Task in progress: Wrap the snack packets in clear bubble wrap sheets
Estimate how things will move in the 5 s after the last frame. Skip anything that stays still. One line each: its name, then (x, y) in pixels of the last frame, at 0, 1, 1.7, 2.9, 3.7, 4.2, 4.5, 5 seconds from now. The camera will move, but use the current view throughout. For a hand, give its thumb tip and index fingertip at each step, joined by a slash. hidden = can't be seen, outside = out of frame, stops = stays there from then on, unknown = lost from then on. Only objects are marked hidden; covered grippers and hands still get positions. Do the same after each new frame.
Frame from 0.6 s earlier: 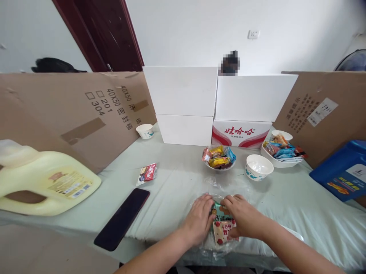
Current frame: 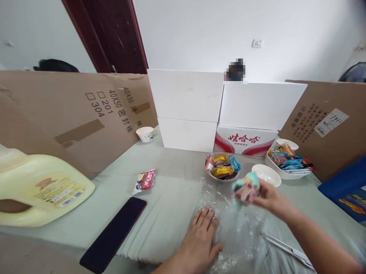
teal and cream snack packets: (246, 189) (223, 159) stops
clear plastic wrap sheet: (230, 227) (221, 229) (217, 234) (213, 211) (214, 214) (216, 230) (215, 224) (212, 226)
left hand: (217, 246)/(219, 221) (212, 244)/(213, 221) outside/(184, 258) (201, 206)/(202, 199) (172, 230)/(183, 227) (174, 225)/(176, 229) (181, 206)/(185, 204) (212, 244)/(212, 214)
right hand: (245, 196)/(242, 185) (237, 238)/(231, 226) outside/(249, 264) (229, 211)/(228, 199) (251, 247)/(245, 238) (260, 251)/(254, 250) (249, 226)/(244, 220) (212, 254)/(210, 219)

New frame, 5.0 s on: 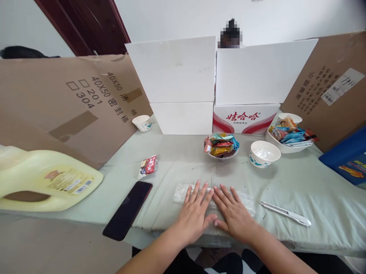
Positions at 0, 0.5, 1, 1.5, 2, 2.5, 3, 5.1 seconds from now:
clear plastic wrap sheet: (213, 199) (221, 215) (230, 221) (220, 205) (225, 211) (224, 211) (223, 203) hidden
left hand: (214, 213)/(212, 189) (212, 214)/(212, 203) (226, 248)/(230, 232) (217, 237)/(221, 228) (216, 206)/(219, 201) (225, 225)/(228, 206) (216, 213)/(226, 204) (210, 202)/(213, 202)
right hand: (214, 220)/(211, 193) (256, 242)/(242, 225) (250, 238)/(240, 235) (219, 194)/(214, 186) (235, 202)/(229, 193) (236, 240)/(224, 232) (228, 208)/(221, 207) unknown

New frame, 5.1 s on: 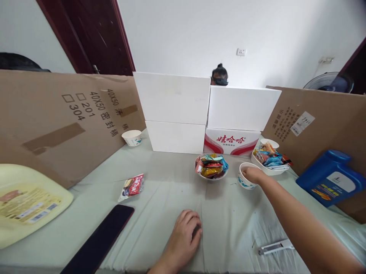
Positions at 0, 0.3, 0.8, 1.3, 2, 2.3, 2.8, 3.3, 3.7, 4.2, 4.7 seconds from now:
red and white snack packet: (133, 186) (133, 186) (131, 187) (179, 197) (208, 231) (210, 231) (207, 235) (207, 233) (205, 235) (208, 236) (210, 236)
clear plastic wrap sheet: (131, 188) (131, 188) (128, 189) (179, 197) (208, 233) (210, 233) (195, 229) (207, 234) (220, 236) (208, 238) (222, 243)
white utility knife: (278, 247) (278, 247) (278, 247) (274, 258) (223, 232) (250, 233) (272, 237) stops
left hand: (199, 230)/(202, 230) (199, 231)/(202, 230) (153, 199)/(158, 186) (173, 193)/(174, 184) (206, 235)/(202, 213) (211, 238)/(209, 219) (170, 221)/(169, 218) (192, 224)/(197, 220) (186, 224)/(192, 225) (197, 225)/(205, 216) (196, 243)/(209, 234)

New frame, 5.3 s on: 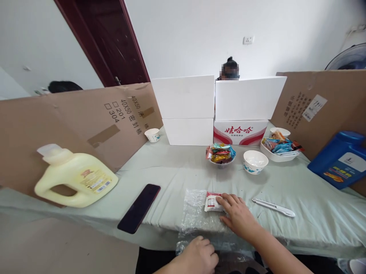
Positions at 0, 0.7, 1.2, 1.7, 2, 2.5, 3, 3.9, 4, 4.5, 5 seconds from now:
red and white snack packet: (215, 202) (223, 191) (227, 184) (236, 184) (248, 176) (220, 149) stops
clear plastic wrap sheet: (207, 221) (221, 215) (216, 210) (215, 204) (219, 204) (221, 204) (224, 208) (208, 211) (202, 209) (215, 213) (214, 205)
left hand: (218, 266)/(213, 261) (214, 215)/(213, 192) (219, 219)/(215, 200) (219, 222)/(216, 201) (218, 223)/(217, 201) (216, 223)/(216, 201) (216, 222)/(217, 202) (199, 201)/(194, 189) (185, 195)/(179, 186) (206, 208)/(205, 189) (199, 197)/(197, 184)
right hand: (224, 216)/(216, 200) (232, 188)/(228, 186) (231, 181)/(232, 177) (237, 190)/(237, 179) (248, 177)/(244, 171) (223, 150)/(220, 148) (209, 171)/(208, 161) (217, 209)/(218, 192) (217, 210)/(218, 193) (230, 206)/(231, 196) (232, 195)/(236, 182)

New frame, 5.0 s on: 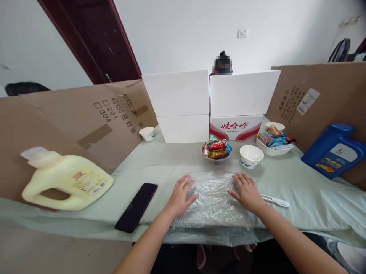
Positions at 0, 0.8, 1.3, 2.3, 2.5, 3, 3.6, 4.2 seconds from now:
clear plastic wrap sheet: (212, 200) (210, 203) (209, 198) (209, 192) (208, 194) (206, 193) (203, 195) (212, 201)
left hand: (197, 193)/(195, 181) (173, 231)/(177, 233) (177, 205)/(177, 208) (189, 183)/(191, 186) (216, 202)/(215, 186) (216, 204)/(215, 184) (187, 200)/(187, 194) (179, 213)/(185, 217)
right hand: (229, 190)/(233, 176) (248, 228)/(242, 225) (247, 207)/(243, 209) (233, 184)/(233, 178) (232, 184)/(231, 179) (216, 194)/(216, 179) (219, 192)/(219, 179) (244, 227)/(238, 208)

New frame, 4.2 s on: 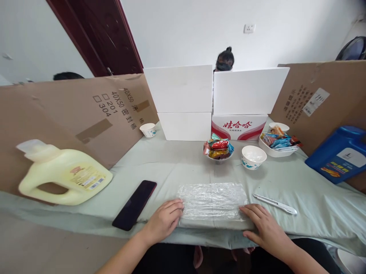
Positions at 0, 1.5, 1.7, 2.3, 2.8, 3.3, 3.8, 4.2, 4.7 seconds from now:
clear plastic wrap sheet: (212, 202) (210, 196) (215, 199) (233, 217) (220, 202) (218, 201) (223, 200) (227, 194) (225, 188)
left hand: (177, 214)/(184, 218) (205, 201)/(205, 186) (197, 198)/(193, 183) (224, 246)/(235, 233) (222, 238)/(231, 222) (216, 215)/(218, 205) (216, 201)/(220, 202) (215, 201)/(220, 201) (212, 198)/(217, 198)
right hand: (244, 231)/(239, 211) (216, 218)/(218, 193) (235, 228)/(238, 202) (264, 246)/(257, 243) (219, 185)/(217, 188) (218, 185)/(219, 187) (221, 181)/(222, 185) (226, 180)/(225, 175) (218, 206)/(217, 186)

